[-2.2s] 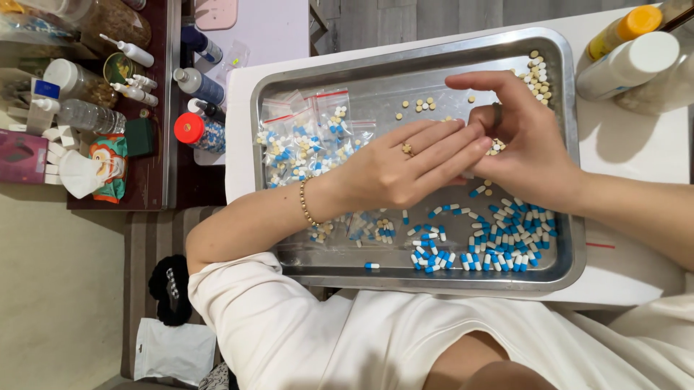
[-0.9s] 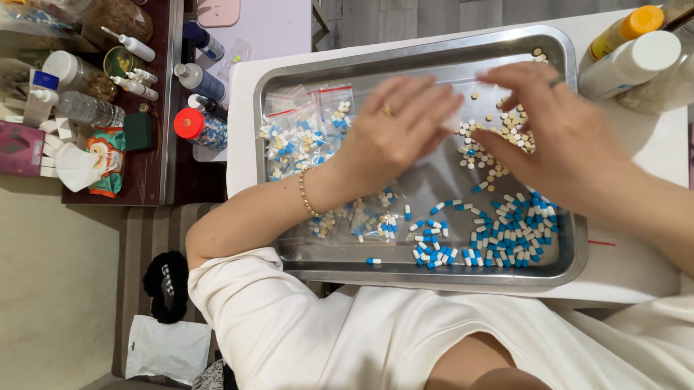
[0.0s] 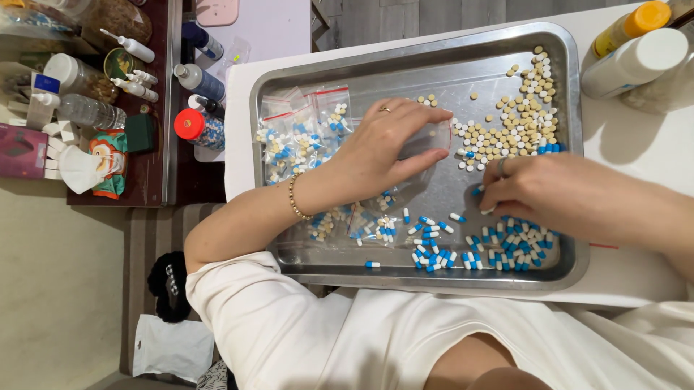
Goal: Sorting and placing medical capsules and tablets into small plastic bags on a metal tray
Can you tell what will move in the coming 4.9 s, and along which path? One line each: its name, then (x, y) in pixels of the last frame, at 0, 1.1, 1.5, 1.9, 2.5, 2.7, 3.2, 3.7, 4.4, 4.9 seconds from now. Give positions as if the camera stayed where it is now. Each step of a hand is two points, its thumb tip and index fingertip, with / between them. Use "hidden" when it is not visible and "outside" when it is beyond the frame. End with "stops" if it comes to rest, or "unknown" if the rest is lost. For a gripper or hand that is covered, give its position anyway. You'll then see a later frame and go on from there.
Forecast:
small clear zip bag with red seal: (429, 136) (429, 127) (427, 126) (430, 127) (432, 137) (436, 151) (434, 150) (433, 145) (433, 145) (437, 157)
left hand: (444, 155)/(448, 121) (444, 145)/(451, 107) (440, 141)/(447, 103) (441, 143)/(449, 108) (443, 151)/(450, 118) (450, 171)/(461, 133) (448, 169)/(460, 130) (447, 160)/(456, 125) (447, 160)/(457, 126) (454, 178)/(468, 135)
right hand: (495, 211)/(486, 212) (467, 208)/(451, 181) (464, 250)/(442, 242) (483, 226)/(454, 235) (489, 177)/(465, 167) (485, 161)/(464, 156) (469, 194)/(464, 176) (496, 219)/(481, 206) (496, 180)/(482, 173) (484, 162)/(471, 157)

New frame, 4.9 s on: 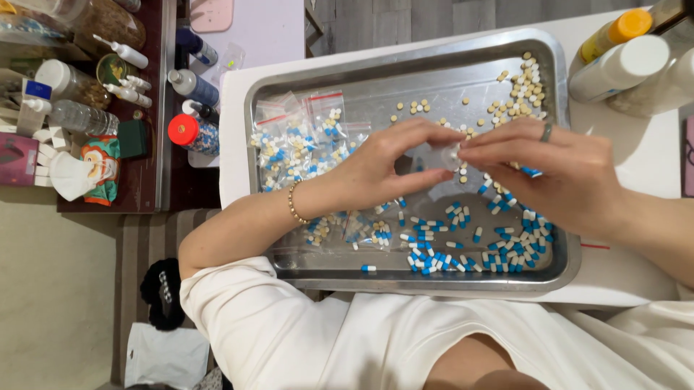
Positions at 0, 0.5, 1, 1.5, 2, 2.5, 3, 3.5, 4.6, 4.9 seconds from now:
small clear zip bag with red seal: (434, 158) (429, 147) (430, 145) (427, 133) (428, 136) (430, 140) (434, 140) (431, 139) (435, 144) (435, 145)
left hand: (450, 179)/(463, 137) (449, 160)/(453, 119) (450, 162)/(456, 123) (442, 147)/(446, 106) (444, 153)/(449, 115) (446, 157)/(453, 118) (447, 159)/(455, 120) (445, 156)/(453, 119) (448, 163)/(456, 125) (448, 164)/(456, 124)
right hand: (480, 163)/(467, 157) (464, 150)/(455, 147) (464, 144)/(460, 134) (474, 134)/(463, 122) (478, 130)/(467, 120) (475, 133)/(495, 106) (463, 130)/(477, 105) (509, 110)/(460, 83) (470, 149)/(468, 115) (472, 141)/(468, 116)

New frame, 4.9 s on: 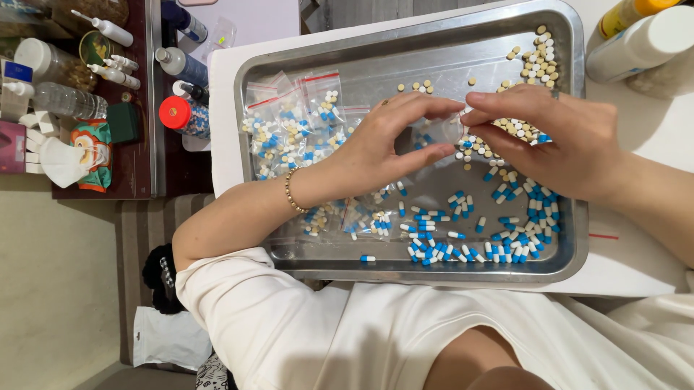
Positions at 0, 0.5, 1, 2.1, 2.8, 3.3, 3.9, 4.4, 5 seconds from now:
small clear zip bag with red seal: (438, 132) (436, 125) (434, 123) (436, 131) (436, 130) (437, 128) (438, 105) (419, 97) (428, 97)
left hand: (452, 153)/(461, 109) (449, 142)/(459, 103) (450, 141)/(456, 97) (451, 152)/(464, 108) (451, 146)/(462, 104) (454, 146)/(461, 104) (439, 121)/(451, 78) (405, 107)/(428, 62) (421, 113)/(433, 71)
right hand: (478, 128)/(475, 102) (502, 89)/(483, 36) (496, 112)/(468, 60) (486, 105)/(476, 86) (492, 92)/(459, 59) (488, 105)/(487, 80) (504, 72)/(508, 48) (532, 96)/(497, 37) (523, 90)/(496, 37)

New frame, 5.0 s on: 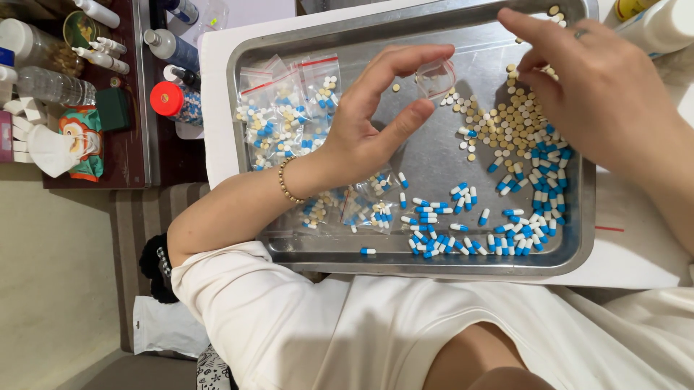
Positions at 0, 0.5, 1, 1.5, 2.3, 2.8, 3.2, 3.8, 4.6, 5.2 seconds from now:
small clear zip bag with red seal: (435, 83) (448, 107) (447, 117) (449, 116) (445, 112) (447, 111) (452, 118) stops
left hand: (428, 101)/(441, 55) (451, 123)/(464, 78) (457, 137)/(469, 93) (458, 137)/(471, 92) (455, 130)/(464, 89) (456, 132)/(467, 86) (461, 140)/(473, 97) (458, 134)/(466, 93) (456, 132)/(467, 90) (460, 139)/(473, 96)
right hand: (533, 75)/(507, 17) (511, 93)/(492, 27) (501, 96)/(530, 8) (503, 95)/(525, 35) (492, 117)/(461, 57) (495, 123)/(476, 41) (494, 124)/(556, 21) (482, 103)/(462, 51) (492, 99)/(508, 20) (491, 117)/(538, 35)

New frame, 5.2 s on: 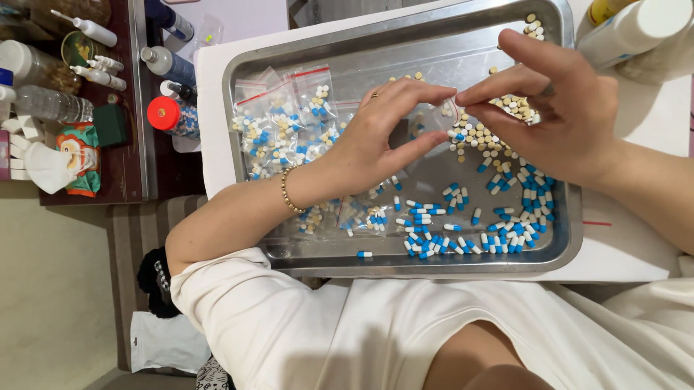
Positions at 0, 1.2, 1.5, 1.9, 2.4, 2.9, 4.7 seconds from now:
small clear zip bag with red seal: (434, 118) (429, 113) (432, 114) (427, 122) (453, 86) (435, 128) (309, 97)
left hand: (444, 138)/(454, 97) (440, 129)/(445, 87) (443, 133)/(449, 90) (437, 119)/(423, 99) (429, 106)/(428, 100) (439, 132)/(439, 122) (309, 109)/(306, 79)
right hand: (473, 116)/(509, 38) (471, 88)/(498, 9) (472, 104)/(495, 38) (455, 140)/(472, 45) (467, 102)/(497, 16) (454, 141)/(457, 58) (650, 147)/(647, 105)

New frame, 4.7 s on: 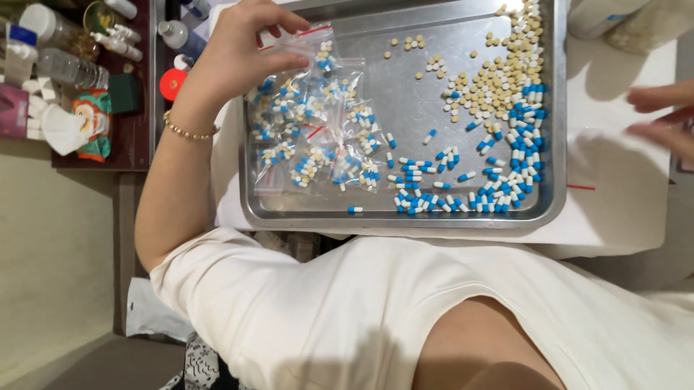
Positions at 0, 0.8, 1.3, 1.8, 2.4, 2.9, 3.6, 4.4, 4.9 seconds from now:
small clear zip bag with red seal: (580, 160) (564, 46) (445, 13) (421, 77) (431, 96) (446, 91) (438, 97) (410, 78) (401, 43)
left hand: (308, 63)/(306, 33) (469, 108)/(486, 53) (422, 34)/(429, 23) (426, 98)/(416, 97) (428, 102)/(418, 104) (447, 105)/(456, 67) (450, 109)/(457, 82) (439, 95)/(441, 64) (432, 67)/(427, 28)
right hand: (634, 128)/(632, 87) (545, 62)/outside (476, 9)/outside (430, 105)/(428, 87) (442, 106)/(451, 104) (460, 104)/(474, 110) (445, 110)/(456, 119) (460, 83)/(460, 41) (439, 214)/(400, 206)

